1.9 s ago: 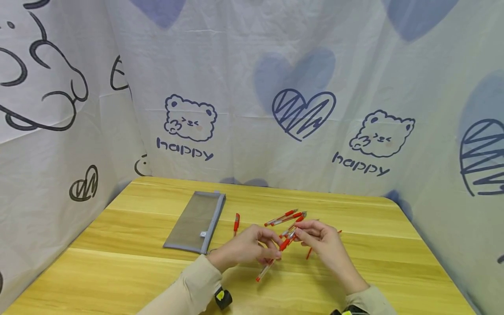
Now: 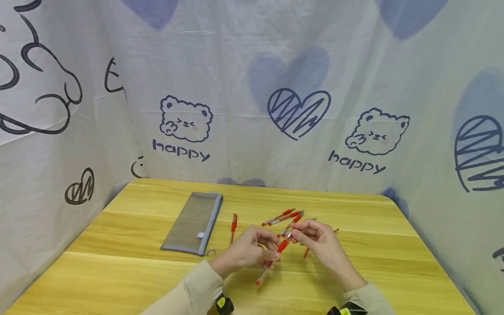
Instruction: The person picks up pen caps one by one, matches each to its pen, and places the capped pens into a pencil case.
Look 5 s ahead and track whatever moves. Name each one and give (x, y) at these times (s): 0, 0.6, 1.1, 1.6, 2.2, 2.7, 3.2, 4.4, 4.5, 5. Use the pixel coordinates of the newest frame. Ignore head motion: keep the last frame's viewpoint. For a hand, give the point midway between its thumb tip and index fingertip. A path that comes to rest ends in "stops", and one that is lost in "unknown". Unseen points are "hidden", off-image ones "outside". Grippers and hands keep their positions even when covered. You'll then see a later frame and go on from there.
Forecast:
red gel pen: (273, 260) (273, 255) (266, 247) (257, 238) (237, 232) (227, 234) (227, 235) stops
clear pen cap with red clip: (289, 237) (288, 230) (279, 223) (267, 212) (244, 208) (231, 213) (230, 217) (230, 217) (231, 217) hidden
left hand: (278, 248) (277, 243) (269, 237) (259, 227) (240, 220) (230, 224) (228, 224) (230, 220) stops
right hand: (289, 227) (287, 221) (289, 218) (294, 216) (300, 215) (302, 215) (305, 214) (310, 215) (311, 215) (315, 215)

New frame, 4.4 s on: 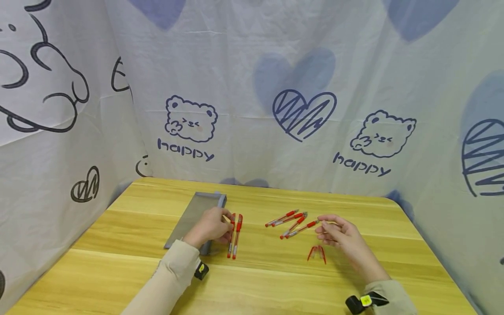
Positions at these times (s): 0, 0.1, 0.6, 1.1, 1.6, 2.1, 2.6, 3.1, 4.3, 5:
left hand: (234, 221) (234, 221) (237, 220) (239, 221) (241, 222) (246, 216) (257, 210) (268, 209) (279, 209) (280, 211)
right hand: (314, 216) (315, 216) (319, 217) (326, 217) (332, 220) (337, 222) (339, 227) (341, 232) (343, 235) (346, 236)

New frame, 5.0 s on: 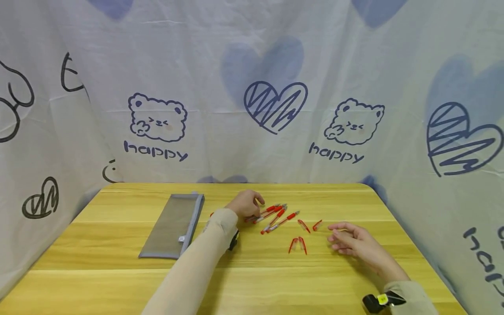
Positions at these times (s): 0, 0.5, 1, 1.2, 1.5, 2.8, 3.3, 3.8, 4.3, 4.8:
red gel pen: (263, 213) (256, 211) (249, 213) (247, 213) (246, 214) (243, 223) (241, 226) (242, 229) (242, 229) (246, 232)
clear pen cap with red clip: (302, 246) (302, 246) (302, 246) (302, 246) (302, 246) (302, 246) (305, 249) (306, 249) (307, 244) (307, 237)
left hand: (260, 207) (255, 210) (251, 211) (249, 210) (248, 209) (245, 215) (243, 216) (243, 221) (244, 220) (247, 224)
right hand: (324, 225) (322, 225) (314, 226) (310, 226) (308, 228) (294, 234) (292, 236) (293, 237) (293, 235) (295, 227)

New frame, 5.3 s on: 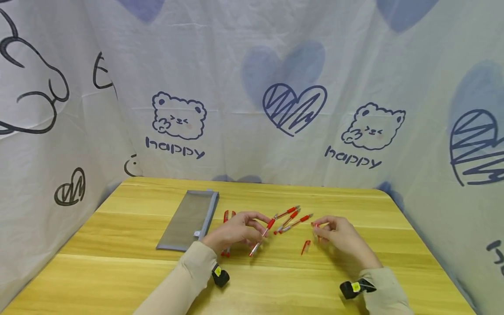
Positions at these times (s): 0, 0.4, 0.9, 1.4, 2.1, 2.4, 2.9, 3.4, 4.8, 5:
red gel pen: (264, 235) (266, 237) (271, 242) (274, 244) (276, 244) (276, 244) (277, 244) stops
clear pen cap with red clip: (317, 234) (315, 231) (312, 224) (305, 222) (298, 225) (294, 227) stops
left hand: (264, 227) (267, 230) (272, 235) (275, 237) (276, 237) (276, 237) (278, 238) (280, 238) stops
right hand: (308, 225) (308, 220) (307, 212) (303, 211) (297, 214) (294, 216) (292, 217) stops

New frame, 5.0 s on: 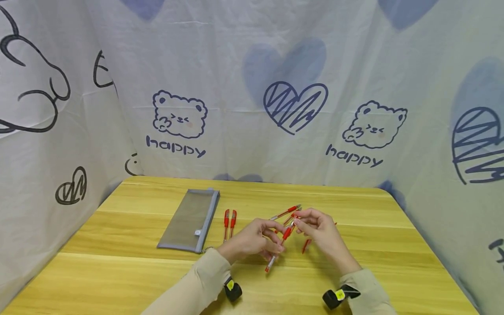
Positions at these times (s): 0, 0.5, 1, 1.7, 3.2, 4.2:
red gel pen: (280, 245) (281, 246) (282, 245) (267, 237) (218, 231) (232, 228)
clear pen cap with red clip: (293, 223) (293, 224) (292, 223) (276, 214) (227, 212) hidden
left hand: (283, 237) (283, 237) (283, 236) (268, 229) (220, 212) (237, 208)
right hand: (291, 215) (291, 216) (291, 215) (289, 213) (298, 211) (304, 209)

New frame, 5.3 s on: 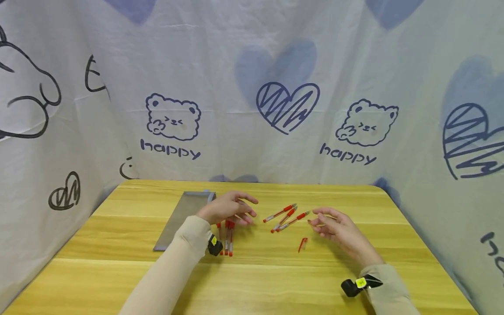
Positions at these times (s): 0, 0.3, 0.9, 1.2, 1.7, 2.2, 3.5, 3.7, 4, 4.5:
left hand: (253, 204) (259, 204) (271, 203) (275, 203) (277, 206) (278, 207) (279, 211) (278, 209) (275, 208) (272, 206)
right hand: (310, 210) (315, 215) (318, 223) (320, 224) (322, 224) (323, 225) (321, 226) (321, 226) (321, 225) (310, 227)

